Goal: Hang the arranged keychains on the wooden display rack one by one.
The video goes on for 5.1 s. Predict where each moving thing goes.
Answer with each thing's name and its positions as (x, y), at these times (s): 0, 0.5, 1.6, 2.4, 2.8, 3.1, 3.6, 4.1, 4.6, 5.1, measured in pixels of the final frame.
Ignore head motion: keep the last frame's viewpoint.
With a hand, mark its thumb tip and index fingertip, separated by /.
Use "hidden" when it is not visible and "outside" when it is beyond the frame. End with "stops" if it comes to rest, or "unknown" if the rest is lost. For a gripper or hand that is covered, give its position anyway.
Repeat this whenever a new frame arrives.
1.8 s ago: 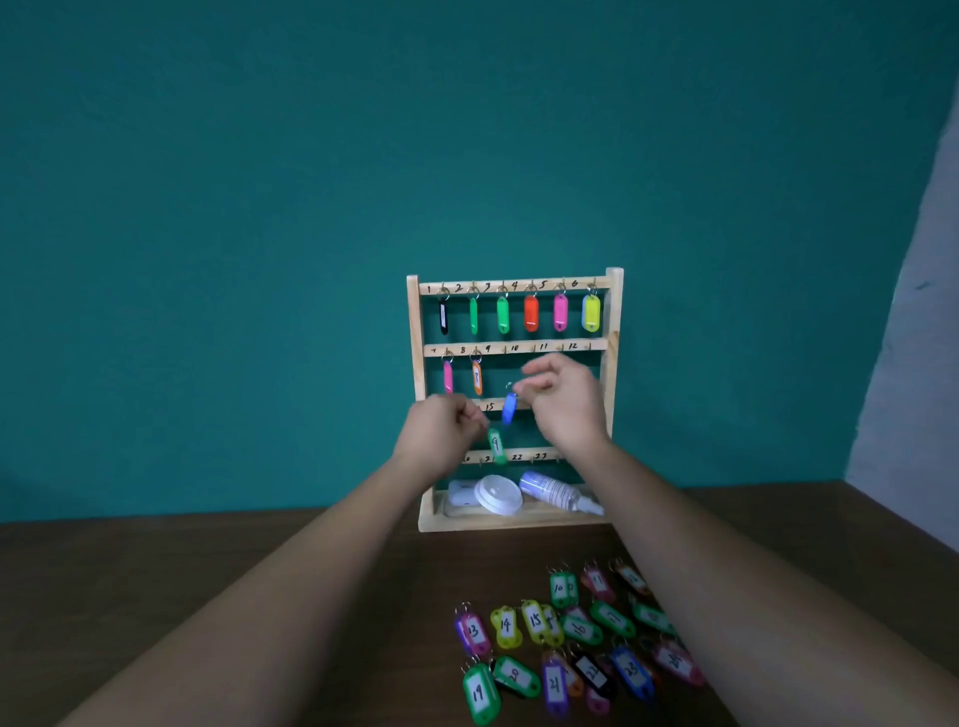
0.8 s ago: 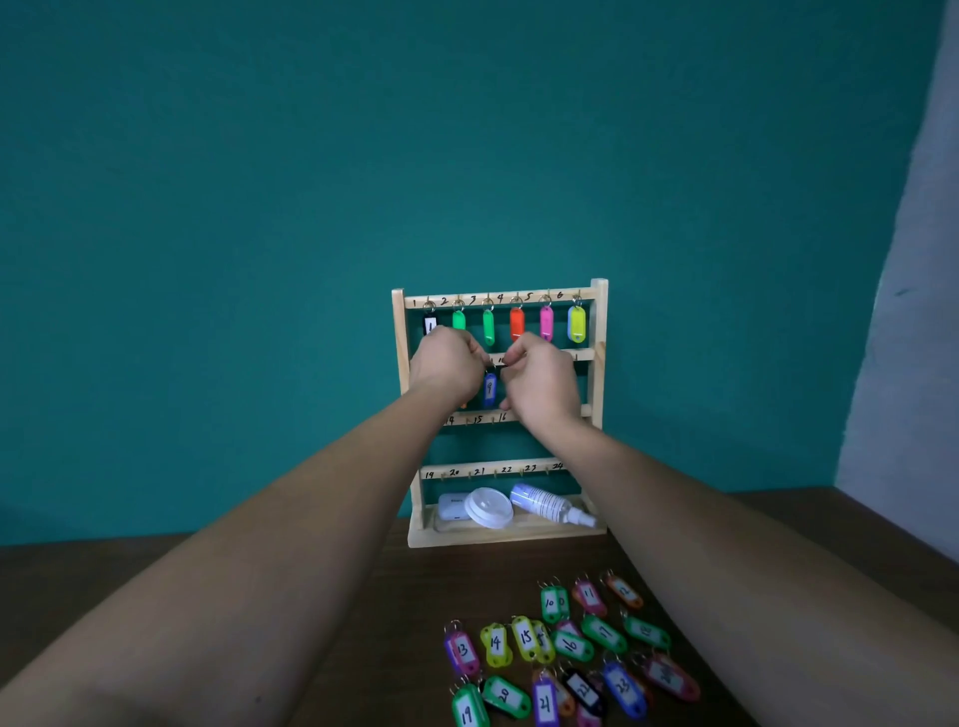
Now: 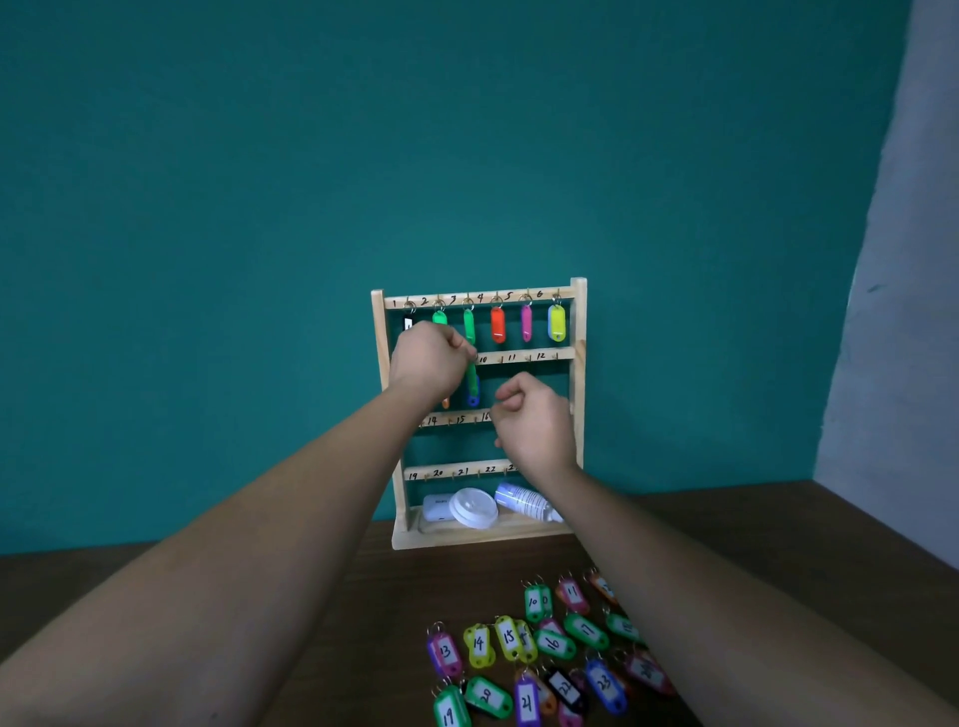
green key tag number 10: (545, 601) (545, 601) (545, 605) (521, 528) (498, 391) (491, 380) (501, 388) (507, 386) hidden hidden
green key tag number 10: (533, 603) (533, 603) (533, 608) (512, 546) (512, 507) (492, 435) (496, 380) (500, 386) stops
left hand: (461, 348)/(468, 361) (460, 366)/(456, 370) (531, 577)/(529, 585) (498, 518)/(499, 513) (496, 482)/(503, 482) (481, 409)/(483, 410) (479, 352)/(493, 356) (480, 358)/(496, 365) (501, 429)/(505, 418) (545, 561)/(543, 557)
right hand: (503, 409)/(498, 406) (520, 442)/(514, 434) (547, 576)/(548, 573) (528, 503)/(526, 513) (515, 371)/(508, 377) (509, 356)/(504, 366) (517, 367)/(512, 386) (532, 422)/(533, 439) (567, 510)/(563, 518) (572, 569)/(564, 564)

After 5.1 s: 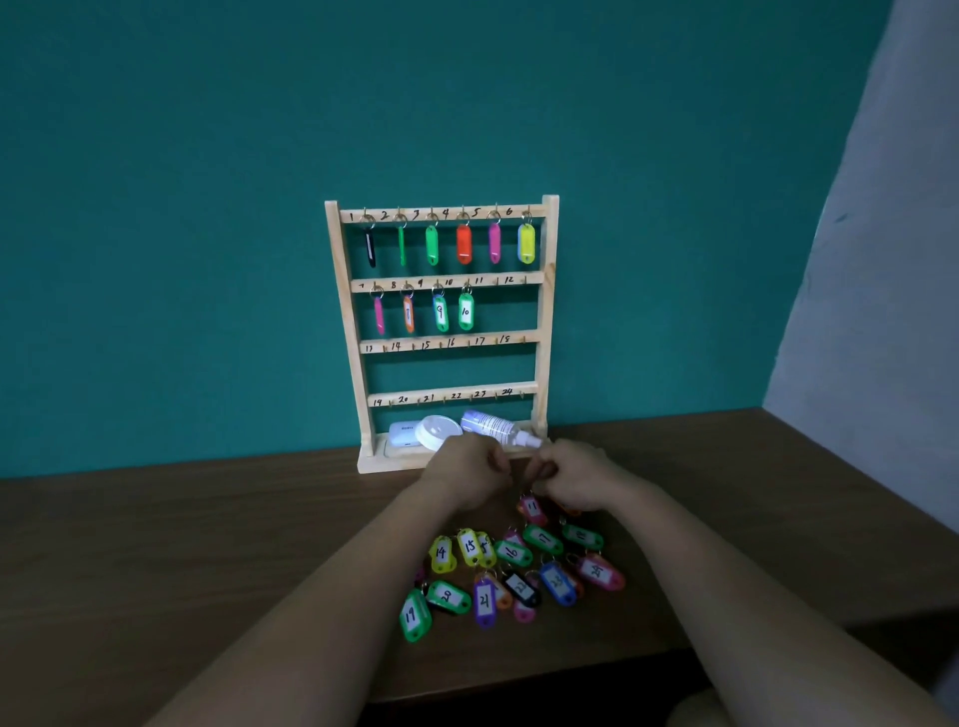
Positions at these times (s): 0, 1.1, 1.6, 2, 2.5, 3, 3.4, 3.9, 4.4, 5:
pink key tag number 11: (532, 508) hidden (511, 324) (491, 303) (499, 303) (499, 303) hidden hidden hidden hidden
orange key tag number 11: (523, 511) (504, 468) (486, 413) (470, 365) (490, 303) (493, 303) (495, 301) (498, 309) stops
left hand: (507, 479)/(505, 476) (488, 443)/(494, 445) (466, 397)/(468, 393) (465, 338)/(460, 333) (480, 277)/(476, 271) (466, 274)/(482, 275) (479, 275)/(484, 273) (499, 366)/(505, 361) (513, 474)/(516, 468) (537, 489)/(532, 479)
right hand: (533, 486)/(526, 482) (529, 456)/(526, 462) (517, 308)/(513, 319) (508, 282)/(504, 295) (512, 317)/(517, 334) (552, 397)/(550, 419) (558, 414)/(561, 430) (551, 471)/(554, 470) (547, 495)/(551, 482) (550, 473)/(544, 472)

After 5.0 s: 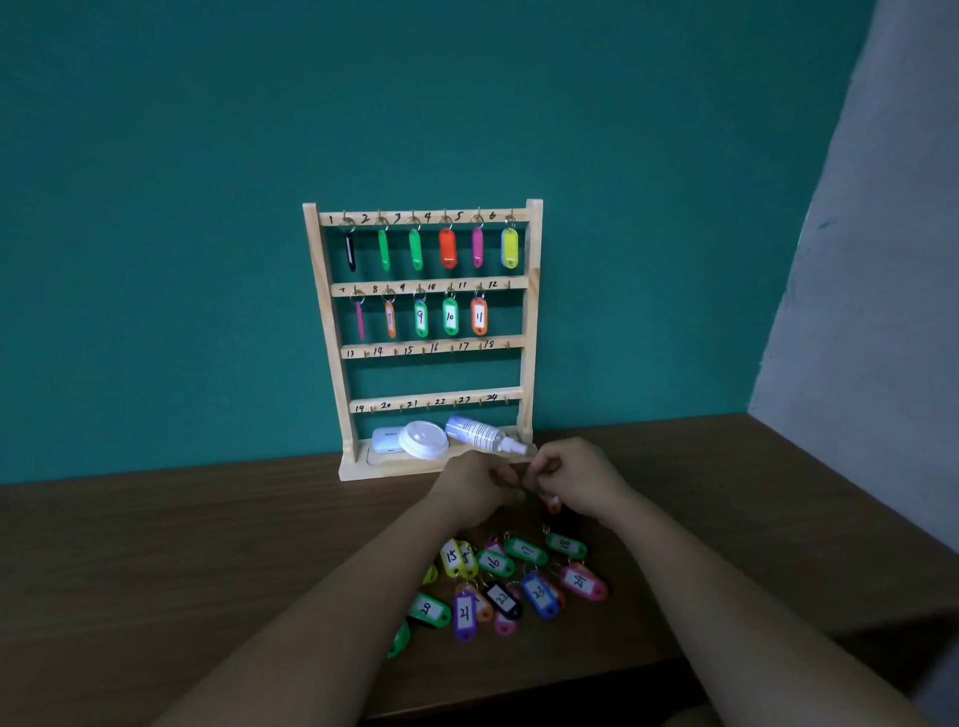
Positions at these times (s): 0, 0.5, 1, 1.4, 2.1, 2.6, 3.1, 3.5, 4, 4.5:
orange key tag number 12: (551, 502) (530, 513) (530, 513) (528, 512) (522, 322) (513, 305) (505, 314) (505, 314) (505, 314) hidden
pink key tag number 12: hidden (514, 466) (487, 472) (486, 471) (484, 408) (483, 344) (505, 307) stops
left hand: (521, 497)/(516, 487) (513, 454)/(500, 449) (493, 451)/(484, 455) (492, 448)/(486, 455) (474, 384)/(480, 391) (476, 318)/(480, 327) (497, 274)/(501, 285) (494, 273)/(502, 287) (483, 291)/(486, 283) (403, 440)/(400, 436)
right hand: (534, 481)/(528, 480) (512, 445)/(513, 441) (544, 489)/(549, 486) (550, 499)/(546, 499) (521, 304)/(518, 308) (522, 282)/(517, 290) (533, 330)/(525, 339) (532, 387)/(519, 396) (535, 405)/(528, 412) (458, 463)/(453, 468)

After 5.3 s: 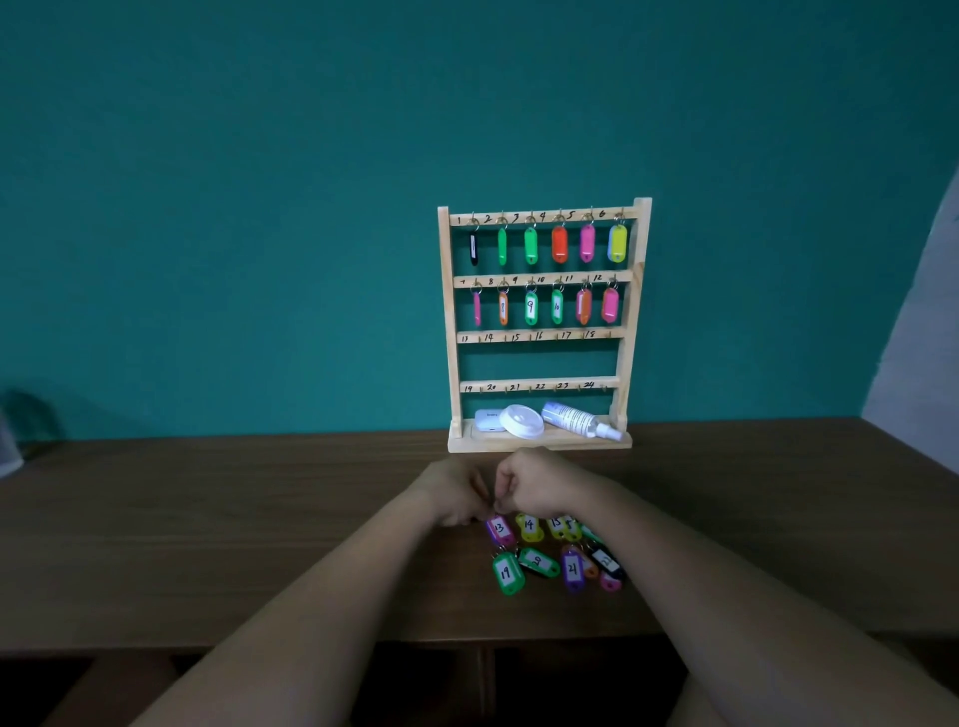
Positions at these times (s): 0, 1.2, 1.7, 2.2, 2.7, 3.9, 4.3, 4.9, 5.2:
pink key tag number 13: (501, 529) (480, 356) (477, 360) hidden hidden hidden hidden hidden hidden
purple key tag number 13: (493, 534) (458, 419) (465, 412) (475, 360) stops
yellow key tag number 14: (530, 528) (530, 528) (530, 528) (530, 528) (530, 528) (537, 520) (531, 497) (507, 374) (509, 357)
yellow key tag number 14: (526, 532) (526, 532) (526, 532) (526, 532) (526, 532) (530, 528) (523, 519) (501, 415) (496, 386)
left hand: (488, 517)/(487, 514) (449, 398)/(455, 400) (456, 391)/(454, 391) (469, 336)/(457, 338) (471, 341)/(460, 344) (521, 515)/(518, 500) (517, 500)/(516, 497) (488, 399)/(490, 401) (489, 369)/(486, 369)
right hand: (497, 507)/(500, 502) (488, 335)/(482, 346) (489, 340)/(486, 355) (491, 376)/(494, 391) (509, 418)/(509, 425) (536, 507)/(530, 501) (537, 477)/(531, 481) (516, 360)/(517, 363) (517, 339)/(513, 344)

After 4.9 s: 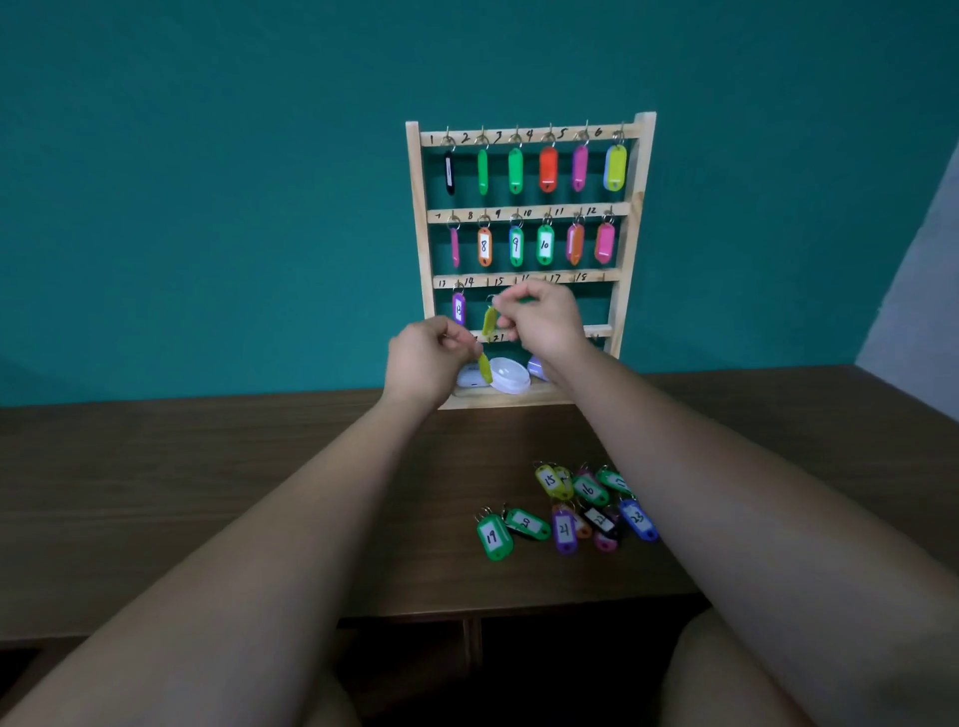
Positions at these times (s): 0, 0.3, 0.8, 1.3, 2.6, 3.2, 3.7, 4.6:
yellow key tag number 14: (484, 366) (478, 334) (484, 310) stops
yellow key tag number 15: (563, 483) (563, 483) (563, 483) (563, 483) (563, 483) (562, 484) (541, 432) (516, 294)
yellow key tag number 15: (550, 480) (550, 480) (550, 480) (550, 480) (550, 480) (545, 483) (528, 434) (510, 311)
left hand: (469, 349)/(472, 351) (470, 316)/(467, 316) (476, 287)/(476, 288) (477, 283)/(479, 285) (519, 400)/(515, 397) (535, 473)/(533, 461) (518, 419)/(521, 420) (494, 294)/(502, 299)
right hand: (501, 306)/(501, 309) (502, 282)/(497, 288) (500, 280)/(494, 287) (526, 306)/(515, 301) (551, 443)/(542, 437) (557, 467)/(547, 457) (551, 414)/(552, 417) (525, 276)/(519, 285)

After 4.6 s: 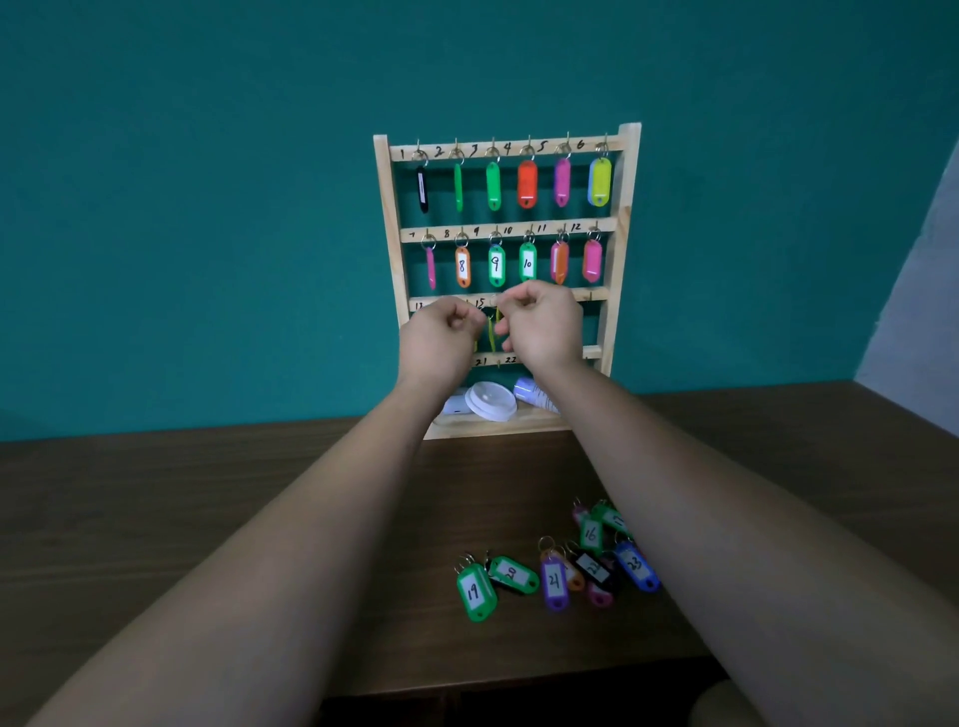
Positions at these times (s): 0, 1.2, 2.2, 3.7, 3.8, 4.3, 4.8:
pink key tag number 16: (581, 516) (581, 516) (580, 509) (580, 450) (580, 450) (561, 402) (541, 322)
green key tag number 16: (590, 534) (590, 534) (590, 534) (589, 536) (586, 534) (568, 470) (549, 385)
left hand: (474, 317)/(482, 323) (483, 326)/(497, 345) (552, 500)/(561, 482) (599, 520)/(584, 511) (592, 515)/(581, 511) (551, 449)/(551, 451) (538, 382)/(529, 362)
right hand: (507, 297)/(501, 306) (529, 348)/(527, 363) (574, 505)/(580, 492) (586, 430)/(585, 434) (587, 429)/(586, 434) (577, 380)/(575, 388) (551, 306)/(543, 313)

